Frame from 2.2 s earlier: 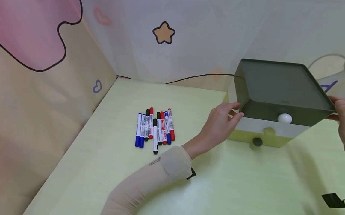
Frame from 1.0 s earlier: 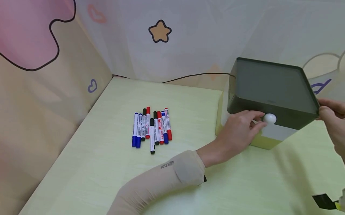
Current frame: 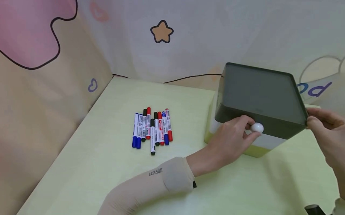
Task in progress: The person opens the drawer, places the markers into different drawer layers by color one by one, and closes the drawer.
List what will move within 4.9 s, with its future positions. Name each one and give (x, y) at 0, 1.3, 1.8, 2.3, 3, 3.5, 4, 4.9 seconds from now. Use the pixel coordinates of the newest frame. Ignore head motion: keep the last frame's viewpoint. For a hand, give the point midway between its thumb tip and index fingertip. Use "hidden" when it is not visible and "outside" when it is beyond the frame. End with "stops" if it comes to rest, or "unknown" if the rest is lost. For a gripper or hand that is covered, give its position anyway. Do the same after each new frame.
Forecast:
small three-tier drawer cabinet: (257, 107) (239, 111) stops
dark green drawer with white knob: (259, 124) (238, 130) (239, 129) (238, 129) (241, 140) (243, 151) (245, 159) (245, 163)
left hand: (253, 129) (235, 135) (237, 136) (236, 136) (239, 156) (241, 179) (245, 201) (245, 213)
right hand: (299, 113) (276, 117) (278, 110) stops

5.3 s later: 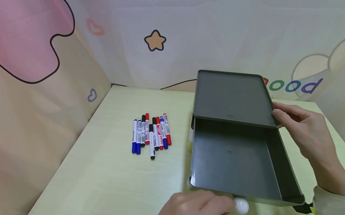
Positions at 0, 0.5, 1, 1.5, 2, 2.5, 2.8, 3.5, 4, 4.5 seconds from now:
blue whiteboard marker: (135, 136) (135, 136) (135, 136) (135, 136) (135, 136) (135, 136) (135, 136) (128, 138) (124, 134) (130, 125)
left hand: (236, 208) (203, 161) (171, 125) (144, 113) (137, 118) (137, 127) (137, 127) (135, 130) (134, 126) (142, 117)

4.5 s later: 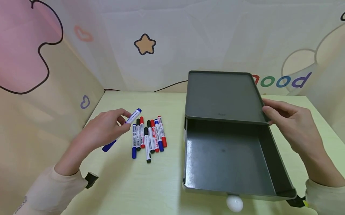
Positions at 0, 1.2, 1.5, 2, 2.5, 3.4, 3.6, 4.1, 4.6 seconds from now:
blue whiteboard marker: (122, 130) (195, 130) (217, 144) (226, 165) (229, 188) stops
left hand: (136, 121) (197, 130) (217, 143) (231, 164) (227, 161) (168, 120) (155, 116) (133, 120) (130, 127)

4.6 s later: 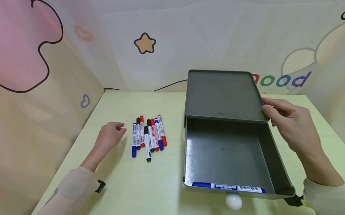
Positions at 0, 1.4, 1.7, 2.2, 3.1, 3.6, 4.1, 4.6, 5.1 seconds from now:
blue whiteboard marker: (134, 140) (126, 141) (124, 142) (118, 132) (142, 125) (195, 137) (231, 154) (232, 162) (231, 181)
left hand: (130, 126) (132, 133) (131, 135) (128, 125) (152, 120) (200, 136) (234, 152) (237, 160) (233, 155)

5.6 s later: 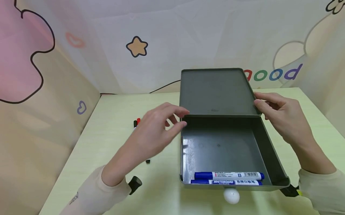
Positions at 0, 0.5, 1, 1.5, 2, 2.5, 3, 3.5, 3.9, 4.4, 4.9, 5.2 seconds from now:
blue whiteboard marker: (157, 135) (157, 135) (157, 135) (157, 135) (157, 135) (156, 135) (157, 135) (155, 133) (148, 124) (142, 116) (152, 107) (177, 107)
left hand: (188, 120) (154, 113) (157, 127) (162, 129) (160, 132) (159, 131) (160, 131) (159, 130) (151, 121) (146, 114) (157, 106) (177, 109)

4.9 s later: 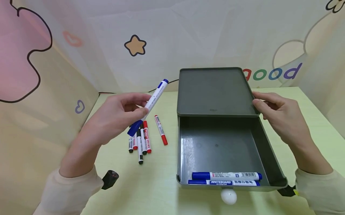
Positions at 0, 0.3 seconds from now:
blue whiteboard marker: (148, 107) (173, 108)
left hand: (154, 106) (175, 109)

